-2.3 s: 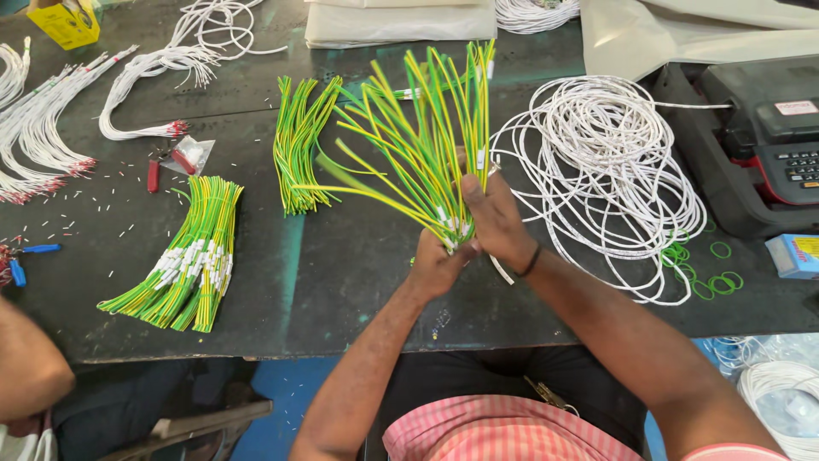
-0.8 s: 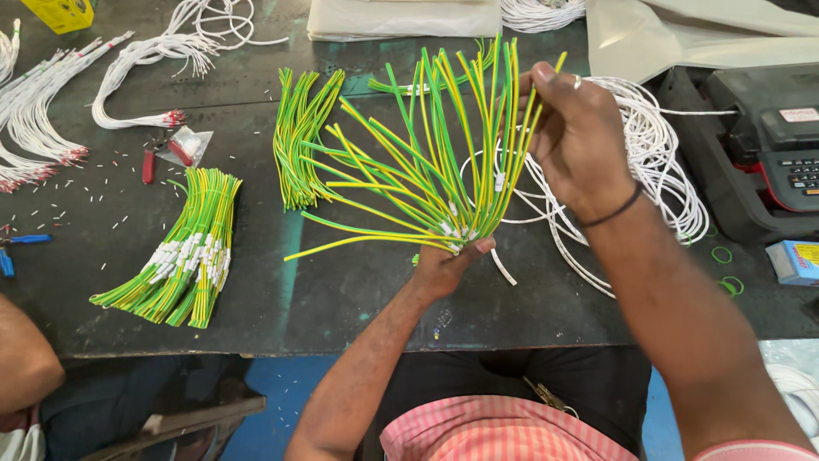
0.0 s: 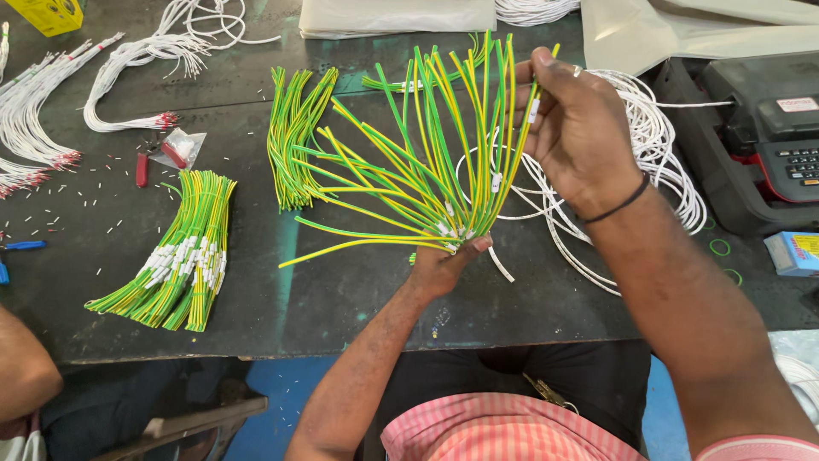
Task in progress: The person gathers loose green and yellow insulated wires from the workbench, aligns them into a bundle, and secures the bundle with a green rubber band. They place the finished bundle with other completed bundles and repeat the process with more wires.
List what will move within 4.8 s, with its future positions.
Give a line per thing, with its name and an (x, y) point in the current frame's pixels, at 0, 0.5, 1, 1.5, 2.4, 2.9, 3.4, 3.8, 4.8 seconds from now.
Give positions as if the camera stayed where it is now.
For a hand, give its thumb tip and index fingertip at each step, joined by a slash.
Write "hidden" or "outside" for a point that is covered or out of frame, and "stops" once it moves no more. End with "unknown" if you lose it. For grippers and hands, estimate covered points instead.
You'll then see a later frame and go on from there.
green and yellow wire bunch: (433, 169) (409, 167) (423, 183) (431, 156) (452, 165) (494, 171) (509, 167) (512, 177) (481, 226)
left hand: (487, 243)/(484, 225) (458, 231)/(458, 220) (475, 254)/(473, 234) (478, 225)/(474, 205) (488, 242)/(485, 199) (522, 251)/(523, 236) (530, 255)/(532, 242) (529, 255)/(533, 231) (441, 235)/(436, 216)
right hand: (550, 55)/(519, 76) (461, 173)/(459, 177) (475, 170)/(460, 166) (480, 204)/(476, 191) (463, 218)/(458, 206) (497, 218)/(495, 198) (504, 201)/(501, 183) (518, 239)/(500, 212) (500, 155)/(495, 155)

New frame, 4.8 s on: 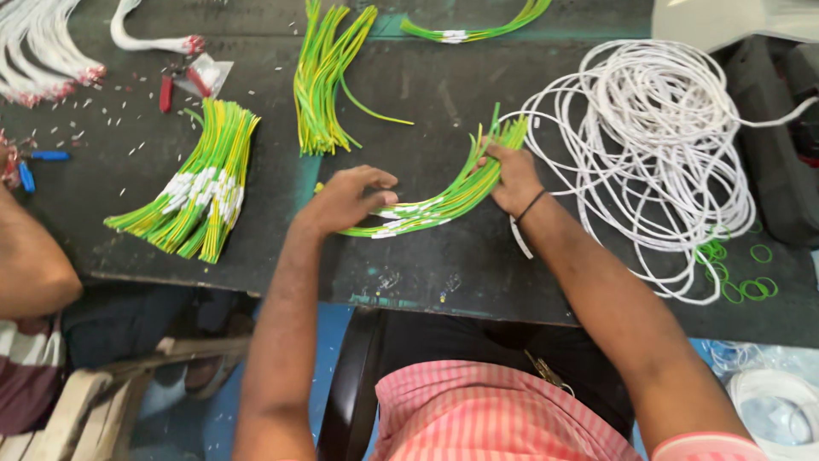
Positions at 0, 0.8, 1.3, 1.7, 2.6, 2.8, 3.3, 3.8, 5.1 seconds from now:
green and yellow wire bunch: (445, 202) (424, 211) stops
green and yellow wire bundle: hidden (406, 190) (439, 126) (374, 165) (414, 158) (422, 202) (474, 245) (480, 202) (501, 185)
left hand: (394, 206)/(394, 182) (356, 219)/(358, 198) (417, 257)/(396, 207) (378, 142)/(415, 158) (452, 162)/(453, 128) (482, 216)/(495, 183) (520, 261)/(534, 241) (490, 218)/(481, 214) (536, 247)/(520, 201)
right hand: (476, 121)/(472, 120) (462, 192)/(452, 207) (427, 155)/(405, 184) (404, 261)/(395, 275) (455, 246)/(440, 232) (471, 241)/(456, 208) (453, 235)/(438, 215) (414, 243)/(410, 231) (557, 232)/(565, 226)

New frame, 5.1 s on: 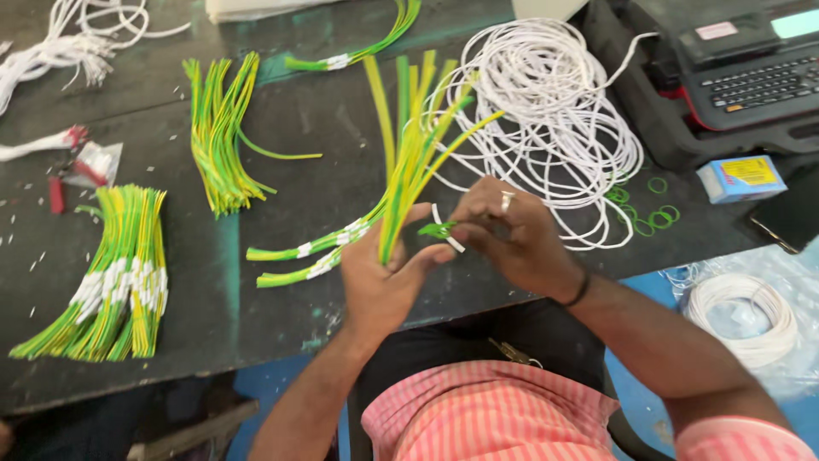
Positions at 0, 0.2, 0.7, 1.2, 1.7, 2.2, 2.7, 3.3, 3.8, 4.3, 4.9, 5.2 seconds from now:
green and yellow wire bundle: (399, 205) (371, 211) (341, 212) (393, 224) (392, 248) (380, 248) (422, 258) (418, 311) (401, 279) (355, 250) (338, 316) (355, 308)
green rubber band: (442, 230) (419, 231) (481, 222) (423, 239) (405, 255) (414, 270) (445, 251) (419, 274) (423, 235) (387, 277) (404, 280) (385, 291)
small clump of green rubber bands: (433, 230) (421, 230) (457, 245) stops
left hand: (445, 251)/(422, 213) (414, 231)/(411, 226) (352, 225)/(365, 233) (412, 235)/(404, 232) (398, 258)/(395, 252) (387, 266)/(388, 261) (428, 274)/(408, 245) (428, 334)/(402, 322) (406, 282)/(399, 295) (357, 239)/(354, 251) (403, 304)/(403, 292) (404, 294)/(406, 264)
right hand: (458, 233)/(463, 225) (426, 241)/(432, 236) (478, 223)/(478, 218) (444, 242)/(446, 249) (423, 233)/(420, 237) (469, 264)/(428, 243) (431, 258)/(415, 214) (483, 276)/(457, 216) (417, 245)/(406, 219) (412, 328)/(402, 324) (376, 313)/(365, 281) (407, 243)/(422, 240)

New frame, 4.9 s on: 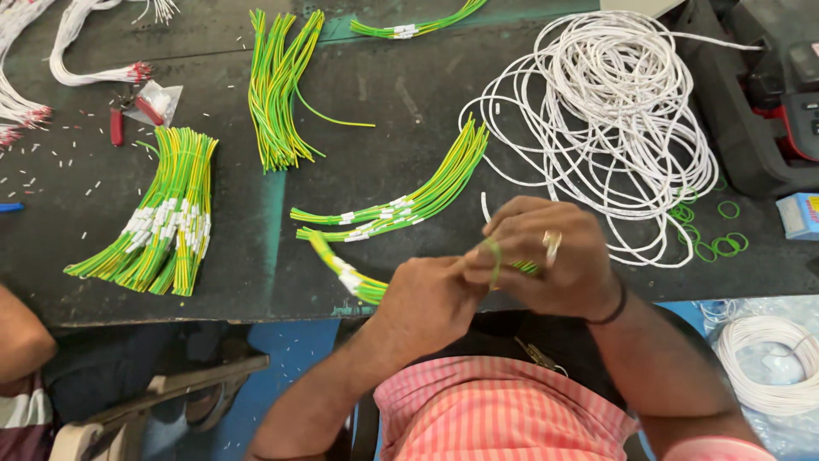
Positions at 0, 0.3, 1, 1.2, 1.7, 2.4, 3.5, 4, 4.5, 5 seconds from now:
green and yellow wire bundle: (416, 284) (430, 279) (516, 277) (464, 300) (482, 321) (524, 275) (429, 31) stops
green and yellow wire bundle: (404, 202) (404, 202) (404, 202) (404, 202) (404, 202) (404, 202) (404, 202) (404, 178) (429, 112) (411, 130)
green rubber band: (494, 260) (470, 268) (513, 280) hidden hidden hidden hidden hidden hidden hidden
left hand: (481, 284)/(483, 273) (489, 274)/(495, 246) (506, 304)/(472, 299) (531, 305)/(510, 252) (517, 342)/(497, 307) (468, 308)/(443, 284) (378, 221)/(374, 195) (366, 204)/(368, 193) (405, 205)/(394, 187) (398, 131)/(424, 104)
right hand: (468, 287)/(469, 254) (502, 225)/(517, 225) (619, 171)/(604, 167) (572, 218)/(551, 210) (688, 244)/(582, 250) (716, 177)/(712, 202) (540, 233)/(537, 222) (460, 220)/(444, 219) (428, 103)/(401, 106) (407, 184)/(382, 160)

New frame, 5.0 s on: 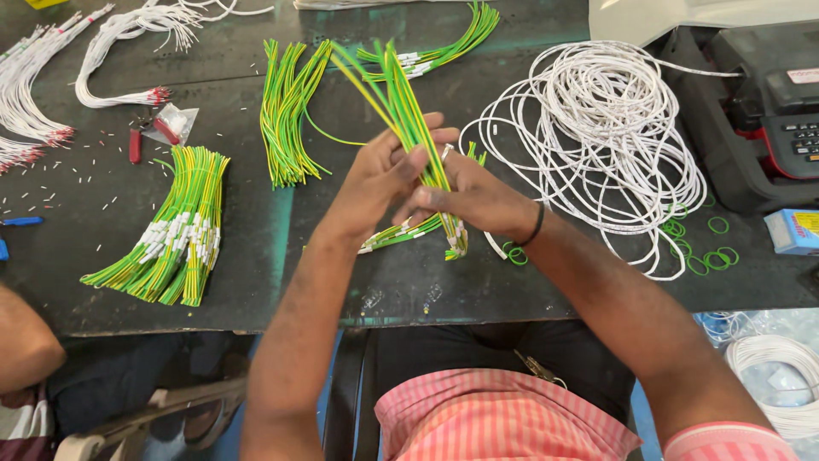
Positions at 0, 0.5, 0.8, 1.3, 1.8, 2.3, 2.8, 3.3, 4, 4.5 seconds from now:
green and yellow wire bundle: (420, 147) (423, 146) (427, 154) (433, 198) (507, 197) (463, 158) (433, 161) (425, 169) (416, 170) (412, 172)
left hand: (412, 146)/(434, 123) (449, 157)/(445, 142) (465, 167)/(462, 164) (484, 197)/(474, 163) (532, 219)/(512, 183) (456, 154)/(465, 133) (442, 172)/(428, 146) (426, 159)/(423, 147) (377, 162)/(399, 135) (372, 166)/(394, 137)
right hand: (420, 191)/(396, 172) (457, 215)/(439, 202) (467, 196)/(462, 183) (453, 231)/(444, 220) (443, 248)/(429, 235) (459, 224)/(433, 216) (437, 217)/(424, 221) (440, 230)/(421, 237) (444, 225)/(424, 208) (456, 244)/(433, 225)

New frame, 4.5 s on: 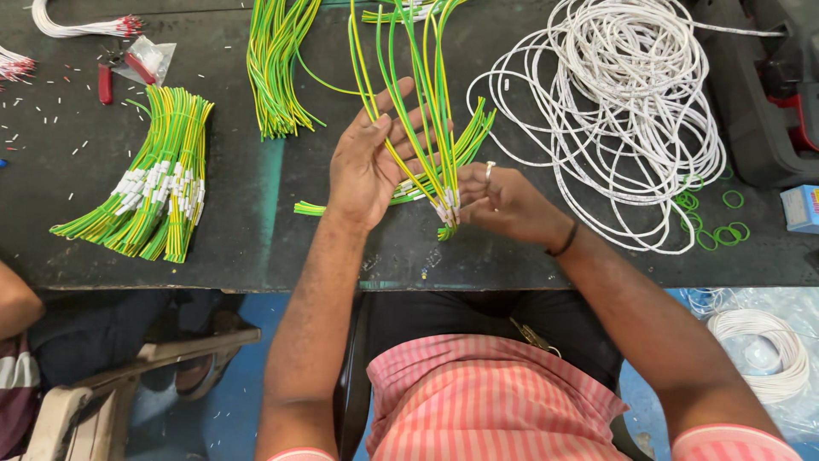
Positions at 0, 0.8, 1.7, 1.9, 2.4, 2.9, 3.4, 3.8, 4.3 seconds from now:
green and yellow wire bundle: (420, 128) (410, 127) (403, 137) (406, 136) (405, 136) (413, 139) (410, 143) (416, 148) (427, 167)
left hand: (381, 116)/(405, 83) (439, 159)/(405, 98) (412, 147)/(389, 95) (418, 149)/(394, 96) (422, 159)/(403, 90) (400, 144)/(388, 90) (387, 135)/(370, 86) (409, 153)/(335, 93) (416, 183)/(414, 155)
right hand: (465, 209)/(442, 187) (454, 211)/(464, 198) (477, 219)/(482, 203) (467, 225)/(472, 214) (452, 203)/(459, 190) (473, 201)/(471, 194) (483, 215)/(479, 212) (484, 211)/(476, 208) (475, 227)/(471, 222)

